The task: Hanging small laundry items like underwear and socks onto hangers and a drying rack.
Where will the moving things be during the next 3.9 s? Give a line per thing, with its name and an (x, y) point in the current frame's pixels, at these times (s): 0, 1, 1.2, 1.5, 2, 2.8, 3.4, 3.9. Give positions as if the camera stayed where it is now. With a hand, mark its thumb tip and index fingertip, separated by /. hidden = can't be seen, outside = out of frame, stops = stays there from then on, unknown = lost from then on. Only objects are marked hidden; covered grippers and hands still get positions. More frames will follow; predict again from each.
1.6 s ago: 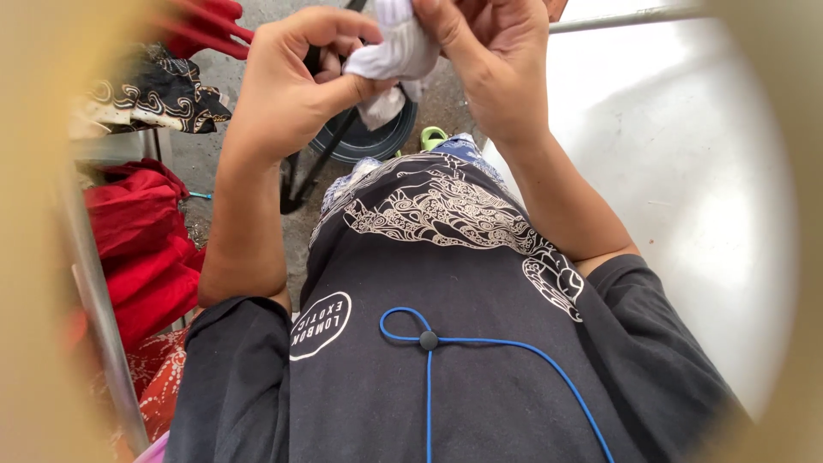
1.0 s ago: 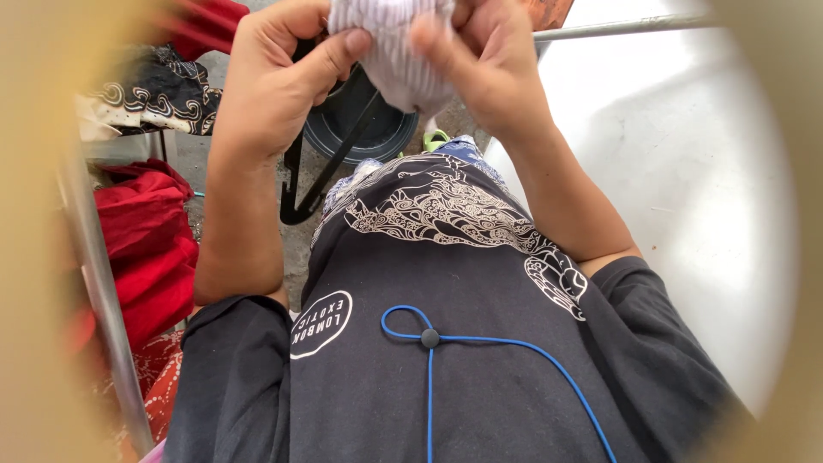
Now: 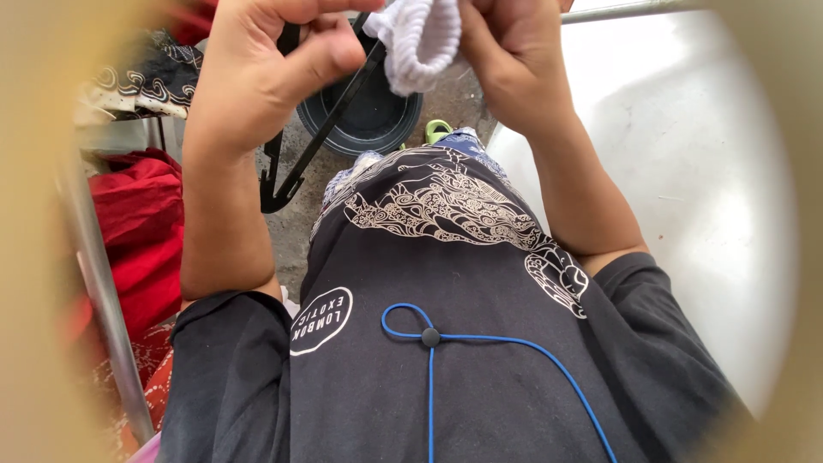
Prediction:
white sock: (419, 41) (385, 60) (378, 52) (359, 61) (394, 47) (397, 45) (385, 24) (382, 37)
black plastic hanger: (354, 84) (339, 118) (340, 110) (338, 116) (347, 70) (360, 54) (353, 50) (314, 75)
left hand: (345, 50)/(347, 39) outside/(325, 43) outside/(331, 39) outside/(354, 28) (354, 50)/(363, 25) (336, 20)/(349, 13) (345, 48)/outside (284, 32)/outside
right hand: (461, 10)/outside (381, 68)/(395, 27) (371, 64)/(378, 25) (360, 71)/(365, 38) (378, 44)/(394, 13) (391, 54)/(411, 33) (388, 61)/(394, 40) (404, 40)/(440, 15)

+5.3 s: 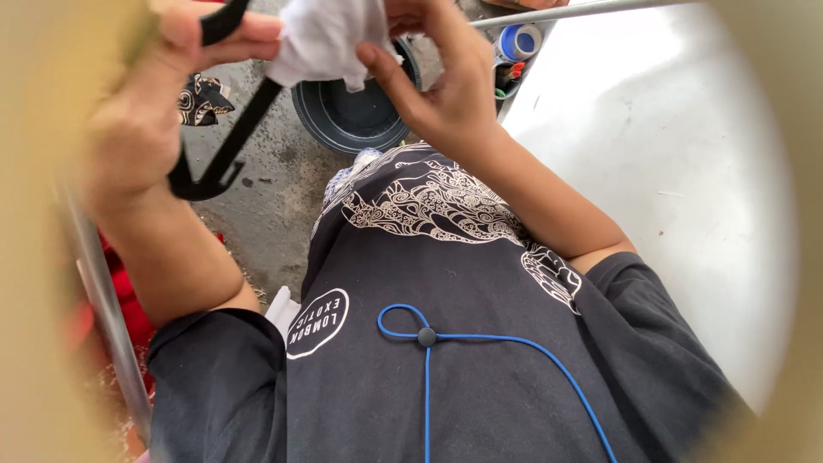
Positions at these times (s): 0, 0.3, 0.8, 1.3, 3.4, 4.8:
white sock: (331, 36) (332, 56) (323, 51) (342, 41) (357, 48) (306, 49)
black plastic hanger: (251, 84) (243, 100) (235, 78) (220, 54) outside outside
left hand: (166, 35)/(232, 31) (165, 48)/(218, 45) (157, 48)/(197, 34) (157, 62)/(193, 50) (220, 95)/(221, 69) (227, 54)/(216, 38)
right hand: (367, 38)/(390, 3) (375, 21)/(377, 10) (344, 21)/outside (333, 96)/(356, 51) outside (386, 6)/outside

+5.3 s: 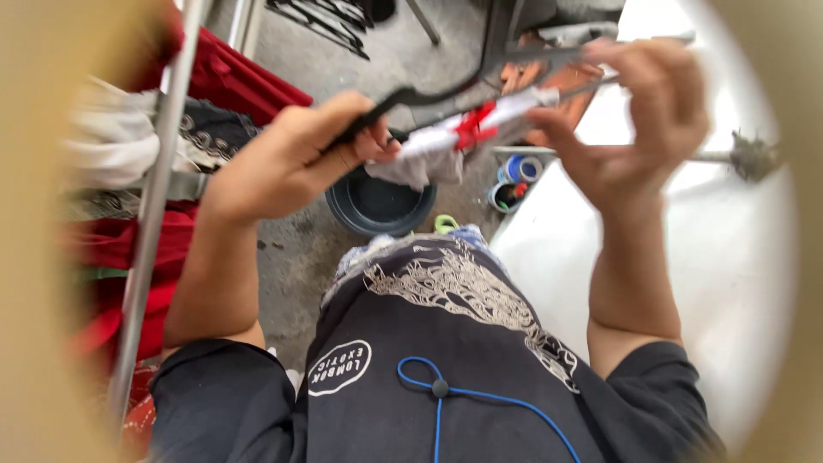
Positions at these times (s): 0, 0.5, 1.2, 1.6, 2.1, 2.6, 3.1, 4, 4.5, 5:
white sock: (457, 144) (452, 175) (427, 174) (449, 138) (464, 239) (345, 281) (257, 417) outside outside outside
black plastic hanger: (482, 84) (481, 125) (441, 113) (474, 74) (484, 182) (314, 269) (220, 368) outside outside outside
red clothespin: (475, 126) (474, 163) (442, 149) (469, 120) (477, 212) (345, 270) (252, 376) outside outside outside
left hand: (371, 148)/(376, 133) (392, 155)/(393, 137) (369, 110)/(341, 57) (396, 120)/(352, 49) (370, 215)/(302, 159) (238, 331)/(156, 343) outside outside outside outside
right hand: (513, 112)/(589, 49) (587, 147)/(579, 134) (539, 167)/(523, 152) (566, 157)/(549, 141) (612, 225)/(596, 182) (409, 191)/(397, 198) (309, 337)/(318, 345) outside outside outside

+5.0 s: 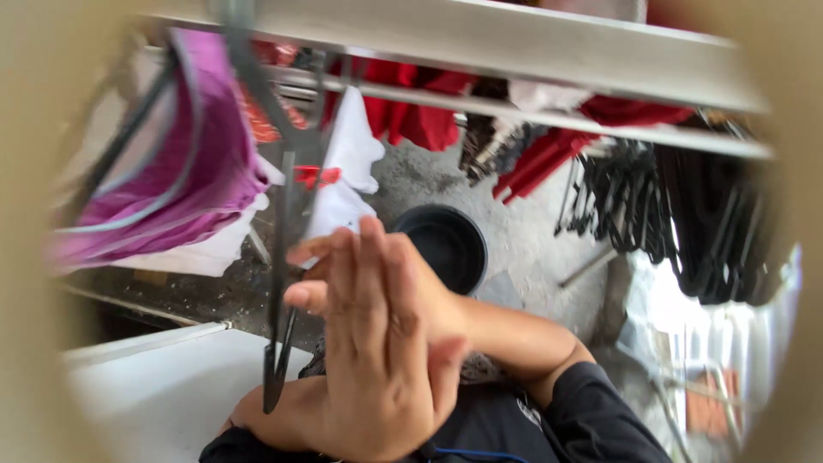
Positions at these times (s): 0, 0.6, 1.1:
left hand: (454, 340)/(405, 247) (671, 312)/(676, 214) (754, 349)/(800, 285)
right hand: (311, 301)/(299, 261) (715, 294)/(718, 246) (796, 369)/outside

